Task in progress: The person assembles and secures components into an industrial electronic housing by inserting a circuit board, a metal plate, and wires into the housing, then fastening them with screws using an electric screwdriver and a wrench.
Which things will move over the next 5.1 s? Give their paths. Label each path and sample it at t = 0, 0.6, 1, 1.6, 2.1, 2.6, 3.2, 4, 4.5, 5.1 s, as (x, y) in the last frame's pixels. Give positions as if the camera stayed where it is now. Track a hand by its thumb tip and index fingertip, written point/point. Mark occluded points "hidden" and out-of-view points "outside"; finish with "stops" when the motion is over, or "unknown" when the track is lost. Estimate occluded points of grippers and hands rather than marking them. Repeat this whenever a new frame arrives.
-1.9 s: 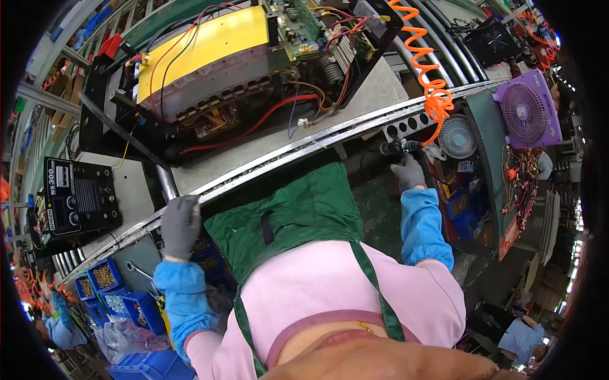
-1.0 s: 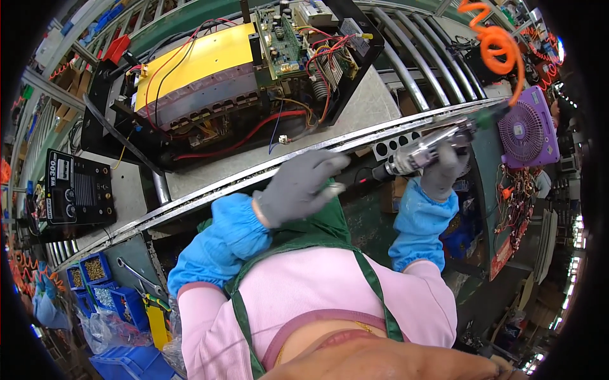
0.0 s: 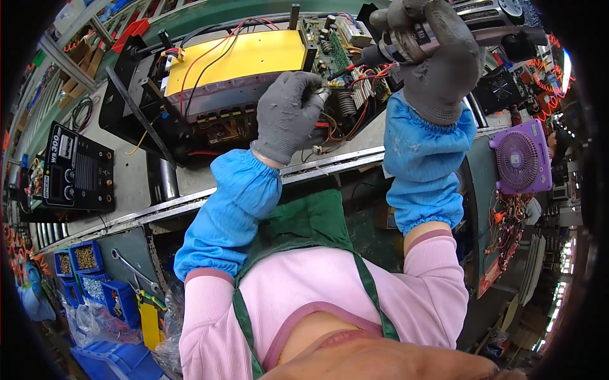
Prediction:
silver powered screwdriver: (447, 28) (426, 24) (413, 18) (367, 10) (361, 29) (456, 31) (460, 36) (459, 41) (454, 37) (411, 22)
left hand: (320, 95)/(316, 82) (320, 94)/(315, 83) (325, 95)/(319, 84) (317, 96)/(320, 75) (325, 98)/(324, 81) (326, 83)/(319, 79) (318, 98)/(322, 86) (318, 104)/(321, 90) unknown
right hand: (435, 3)/(409, 5) outside outside outside (352, 16)/(329, 13) (475, 8)/(435, 12) (474, 24)/outside (495, 66)/(488, 44) (465, 15)/(431, 13) outside

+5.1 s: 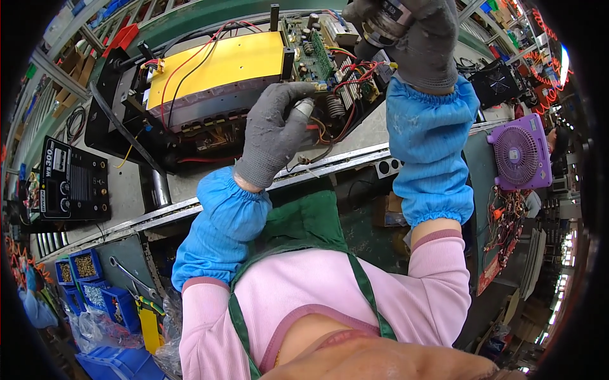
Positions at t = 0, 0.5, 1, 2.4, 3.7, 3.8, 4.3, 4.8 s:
silver powered screwdriver: (393, 16) (438, 13) outside outside outside outside outside outside
left hand: (305, 106)/(310, 91) (312, 105)/(318, 92) (313, 106)/(322, 101) (301, 110)/(313, 105) (292, 109)/(303, 103) (293, 109)/(304, 103) unknown

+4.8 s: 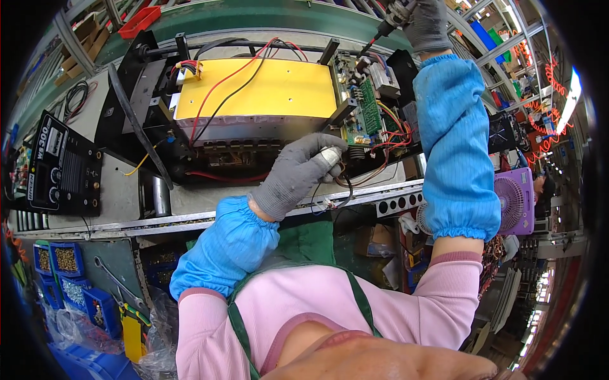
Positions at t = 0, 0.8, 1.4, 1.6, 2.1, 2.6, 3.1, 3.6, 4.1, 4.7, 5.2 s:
silver powered screwdriver: (402, 10) (474, 28) (528, 223) (517, 188) (379, 166) (378, 170) (377, 175) (377, 175) (377, 175) (377, 175) hidden
green circuit board: (360, 101) (360, 101) (360, 101) (360, 101) (360, 101) (360, 101) (363, 97) (367, 98) (360, 94) (401, 76) (369, 112)
small yellow insulating sheet: hidden hidden hidden hidden hidden hidden hidden hidden (336, 105) (388, 87) (383, 115)
left hand: (336, 153)/(344, 147) (331, 157)/(341, 151) (375, 180)/(385, 186) (333, 179)/(342, 184) (279, 166)/(290, 165) (301, 165)/(312, 158) (302, 152)/(321, 152) (182, 188)/(199, 180) (87, 295)/(77, 303) (304, 190)/(310, 153) (364, 128)/(383, 130)
right hand: outside outside (525, 149)/(503, 99) (505, 141)/(490, 121) (371, 135)/(374, 136) (368, 146)/(373, 122) (367, 136)/(374, 113) (381, 134)/(371, 107) (370, 124)/(367, 103) (415, 105)/(425, 95) (379, 167)/(386, 158)

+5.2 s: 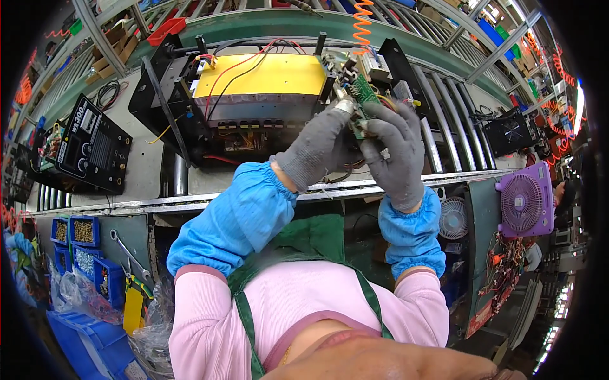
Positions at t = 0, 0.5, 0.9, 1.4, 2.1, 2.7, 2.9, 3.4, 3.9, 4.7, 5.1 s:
green circuit board: (352, 87) (329, 83) (253, 127) (203, 147) (262, 104) (155, 242) (152, 244) (148, 237) (132, 263) (54, 326) (93, 343)
small yellow insulating sheet: (338, 72) (304, 89) (225, 134) (173, 205) (123, 310) (132, 323) stops
left hand: (348, 101)/(371, 106) (328, 132)/(324, 86) (227, 165)/(243, 138) (177, 217)/(202, 191) (129, 307)/(127, 300) (151, 262)/(154, 239) (150, 261)/(154, 247) (131, 287)/(119, 269) (110, 293)/(97, 280) unknown
right hand: (367, 137)/(371, 125) (344, 158)/(355, 136) (284, 151)/(278, 136) (228, 165)/(223, 156) (280, 135)/(282, 110) (188, 233)/(171, 228) (186, 234)/(167, 232) (172, 232)/(156, 226) (157, 252)/(138, 256) (146, 266)/(132, 256) (170, 252)/(161, 243)

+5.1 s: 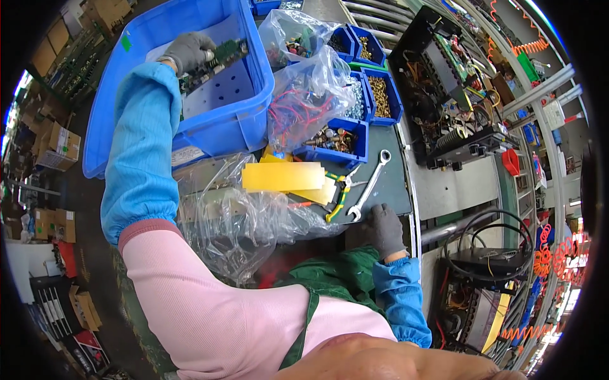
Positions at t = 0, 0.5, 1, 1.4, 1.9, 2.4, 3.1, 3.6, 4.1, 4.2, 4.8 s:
green circuit board: (211, 65) (209, 88) (214, 105) (219, 112) (217, 108) (228, 101) hidden hidden hidden hidden hidden
left hand: (211, 55)/(212, 46) (205, 79)/(209, 70) (212, 96)/(213, 89) (216, 102)/(220, 94) (215, 100)/(217, 94) (227, 85)/(228, 74) (448, 149)/(471, 154) (488, 314)/(499, 318) (482, 300)/(493, 307) stops
right hand: (364, 224)/(374, 215) (367, 229)/(375, 217) (371, 227)/(373, 222) (374, 224)/(375, 221) (370, 219)/(370, 217) (376, 220)/(375, 218) (390, 254)/(399, 235) (473, 362)/(490, 358) outside outside (429, 374)/(429, 373)

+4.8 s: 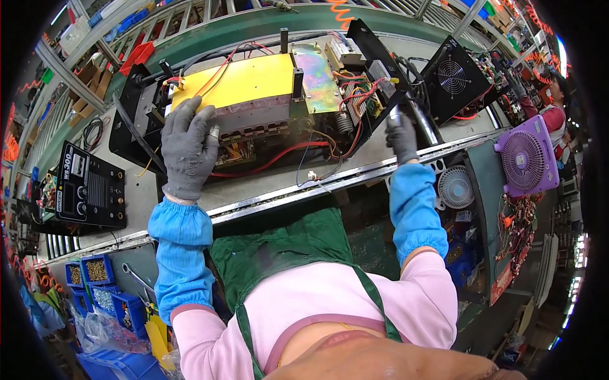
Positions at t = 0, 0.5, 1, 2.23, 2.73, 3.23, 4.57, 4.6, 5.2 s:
silver powered screwdriver: (394, 116) (490, 75) (401, 24) (366, 23) (383, 21) (345, 21) (329, 6) (329, 5) outside
left hand: (210, 130)/(212, 109) (318, 122)/(328, 106) (317, 118)/(327, 109) (315, 120)/(327, 109) (323, 121)/(318, 100) (307, 116)/(312, 117) (293, 101)/(308, 103) (294, 100)/(309, 103) (315, 113)/(323, 127)
right hand: (389, 119)/(390, 115) (518, 87)/(486, 49) (397, 7)/(385, 2) outside outside outside outside outside outside

